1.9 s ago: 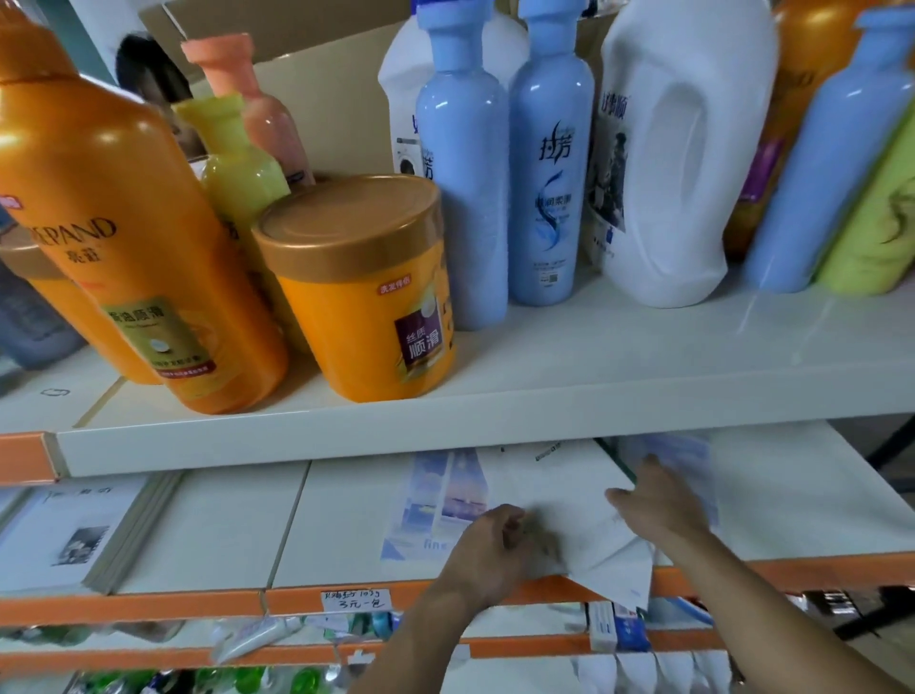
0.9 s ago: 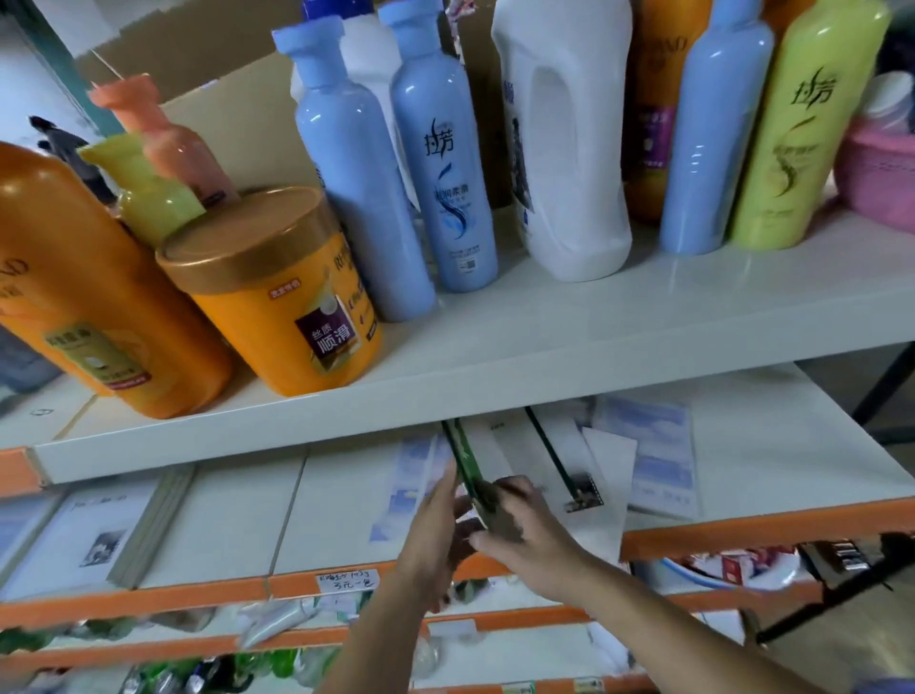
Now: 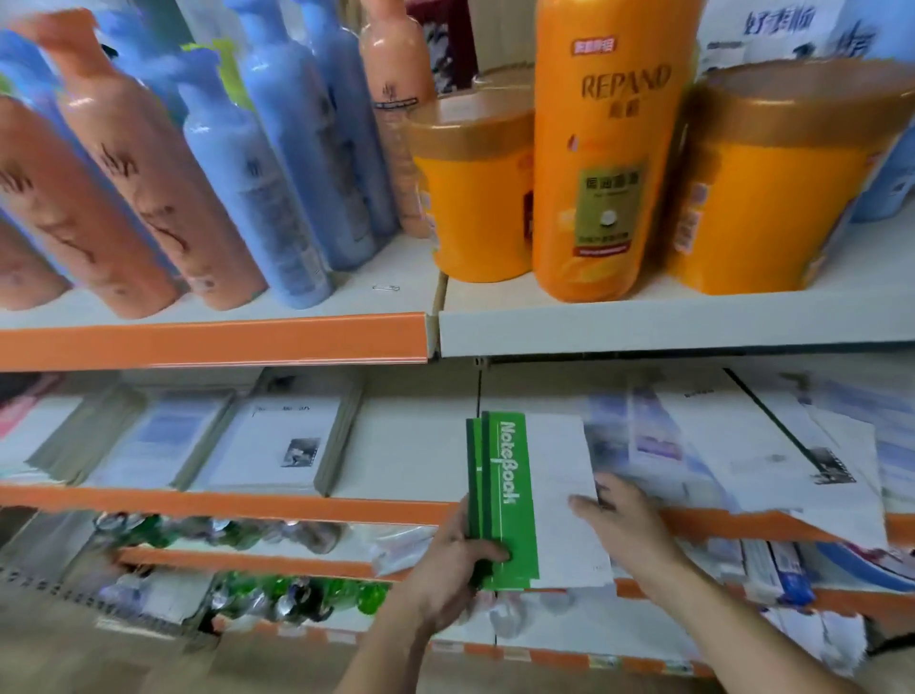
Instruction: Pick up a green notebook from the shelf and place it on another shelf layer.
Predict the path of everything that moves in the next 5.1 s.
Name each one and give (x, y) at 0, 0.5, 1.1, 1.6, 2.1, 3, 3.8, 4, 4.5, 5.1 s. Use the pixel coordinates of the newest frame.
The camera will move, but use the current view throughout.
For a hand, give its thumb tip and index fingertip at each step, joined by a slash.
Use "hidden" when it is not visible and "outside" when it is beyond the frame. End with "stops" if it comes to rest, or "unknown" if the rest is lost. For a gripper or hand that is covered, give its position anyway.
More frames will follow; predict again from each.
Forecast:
bunch of green and white notebooks: (536, 501) (473, 479) (263, 515) (70, 524) (48, 449) outside outside outside outside outside
left hand: (501, 566)/(509, 503) (432, 502)/(418, 465) (235, 548)/(219, 513) (65, 555)/(56, 510) (23, 492)/(22, 460) outside outside outside outside outside
right hand: (570, 505)/(567, 483) (499, 490)/(502, 448) (327, 516)/(323, 463) (165, 535)/(184, 465) (128, 464)/(135, 406) (22, 433)/(54, 404) (27, 436)/(58, 401) (16, 434)/(34, 410) (21, 437)/(6, 415) (29, 429)/(78, 394)

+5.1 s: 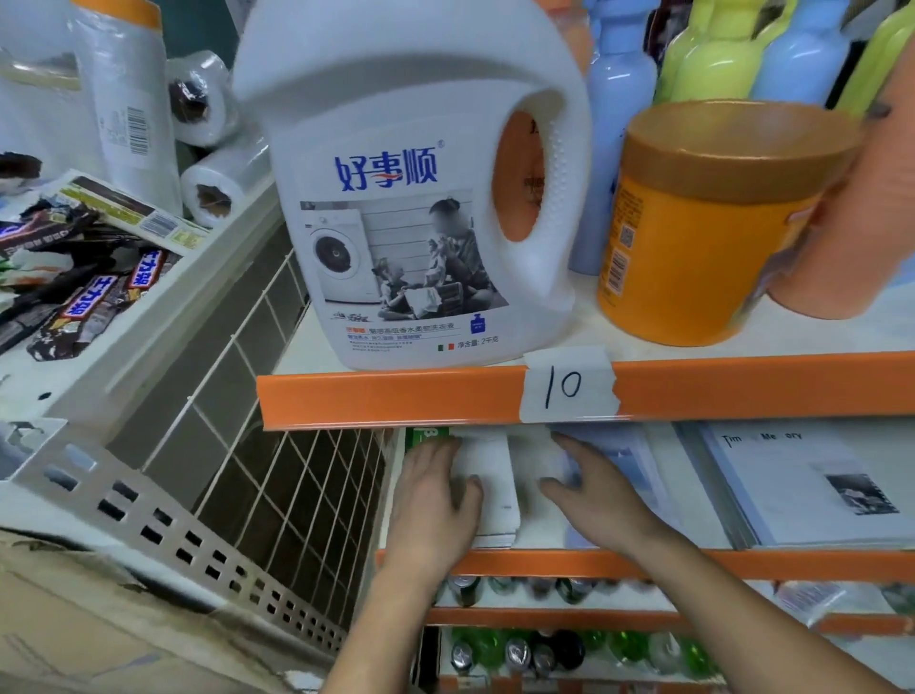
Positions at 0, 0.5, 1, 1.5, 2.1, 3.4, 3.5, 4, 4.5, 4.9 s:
left hand: (473, 473)/(462, 435) (858, 515)/(824, 455) outside outside outside outside outside outside outside outside
right hand: (540, 476)/(553, 426) (908, 520)/(910, 451) outside outside outside outside outside outside outside outside

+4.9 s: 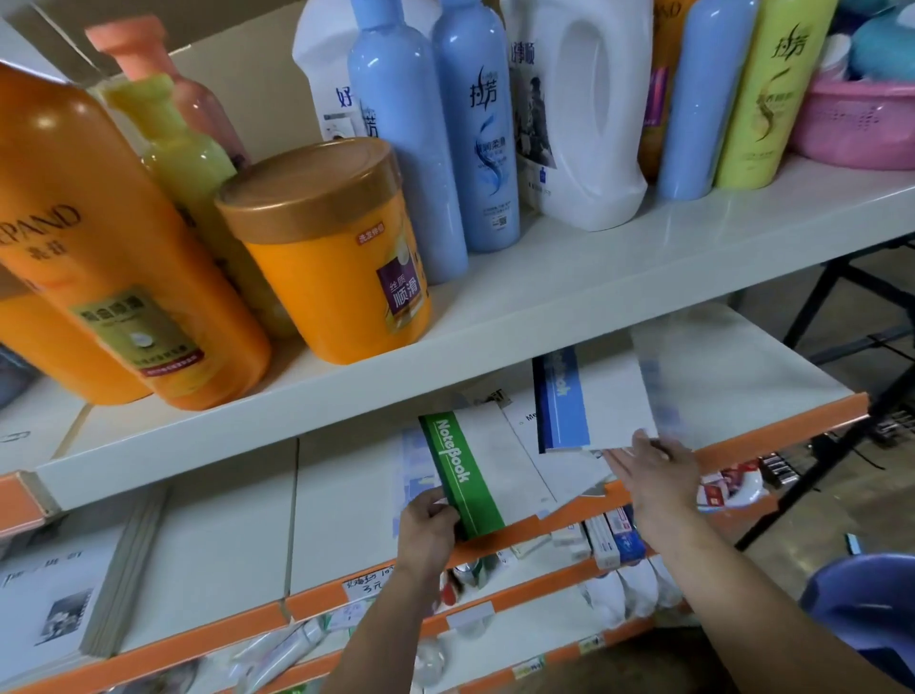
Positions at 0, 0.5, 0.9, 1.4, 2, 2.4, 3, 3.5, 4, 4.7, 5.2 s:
green and white notebook: (483, 468) (478, 493) (473, 498) (435, 491) (164, 550) outside outside outside outside outside outside
blue and white notebook: (592, 396) (556, 420) stops
left hand: (449, 524)/(464, 498) (435, 541)/(457, 531) (400, 551)/(402, 529) (345, 574)/(337, 530) (23, 683)/(31, 625) outside outside outside outside outside outside
right hand: (637, 440)/(636, 436) (520, 526)/(523, 531) (501, 545)/(502, 547) (467, 544)/(456, 524) (159, 626)/(208, 578) outside/(27, 666) outside outside outside outside outside

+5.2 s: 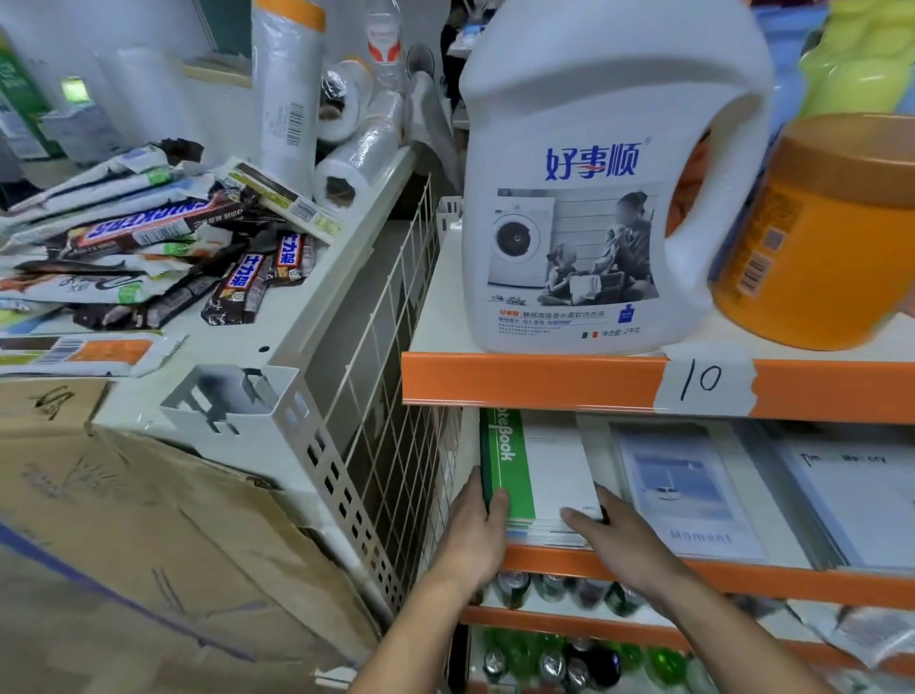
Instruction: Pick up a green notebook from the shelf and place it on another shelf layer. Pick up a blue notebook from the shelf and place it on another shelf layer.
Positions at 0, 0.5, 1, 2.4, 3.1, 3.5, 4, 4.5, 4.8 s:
green and white notebook: (538, 465) (536, 458) (497, 456) stops
left hand: (504, 483)/(495, 460) (532, 483)/(507, 439) (846, 575)/(794, 499) outside outside outside outside outside outside
right hand: (563, 505)/(564, 480) (648, 507)/(658, 460) outside outside outside outside outside outside outside

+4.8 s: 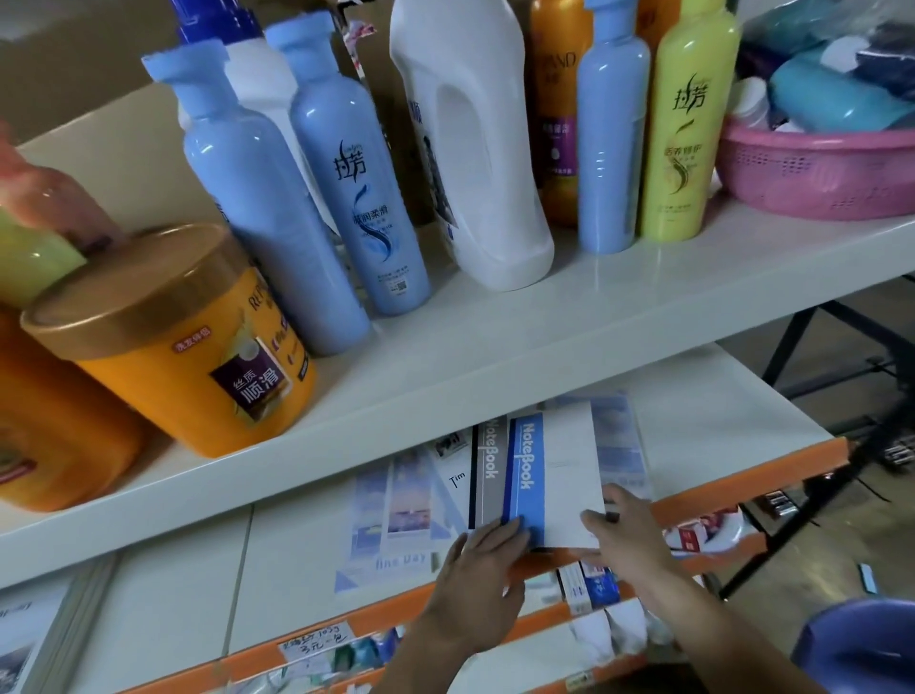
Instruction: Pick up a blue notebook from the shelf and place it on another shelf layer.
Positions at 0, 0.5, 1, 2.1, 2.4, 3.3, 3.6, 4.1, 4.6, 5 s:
blue and white notebook: (552, 477) (447, 496) (207, 579) outside outside outside outside outside outside outside
left hand: (520, 574)/(526, 521) (366, 574)/(371, 528) outside/(38, 667) outside outside outside outside outside outside outside
right hand: (582, 518)/(583, 499) (471, 523)/(466, 509) (197, 638)/(192, 618) outside outside outside outside outside outside outside

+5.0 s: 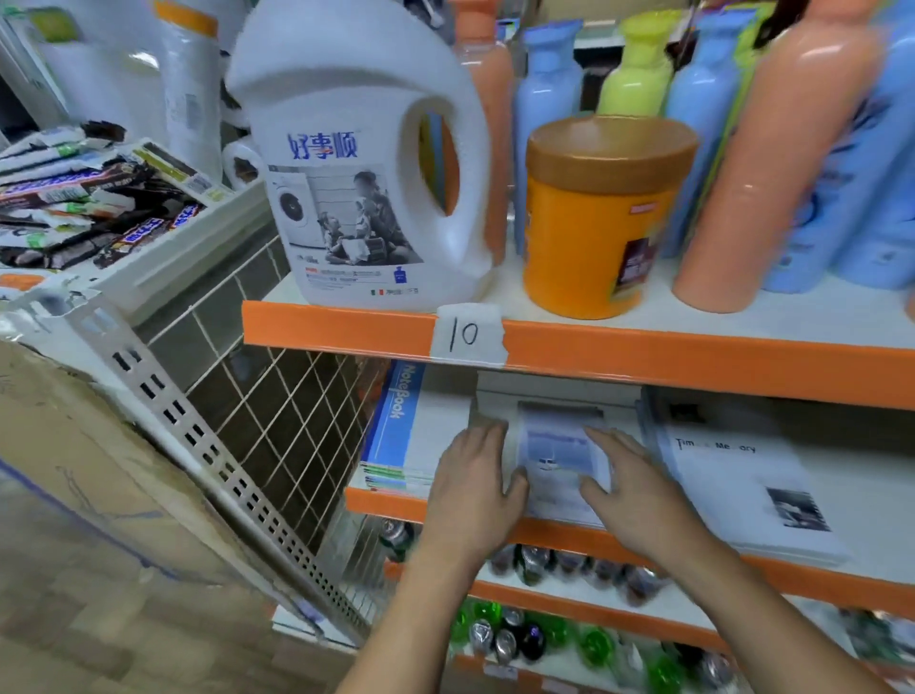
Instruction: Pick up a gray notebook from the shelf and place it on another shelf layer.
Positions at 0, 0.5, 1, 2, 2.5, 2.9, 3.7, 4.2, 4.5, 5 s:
gray and white notebook: outside outside outside outside outside outside outside outside outside (898, 513)
left hand: (519, 464)/(504, 417) outside/(914, 525) outside outside outside outside outside outside outside outside/(840, 566)
right hand: (580, 473)/(586, 423) outside outside outside outside outside outside outside outside outside

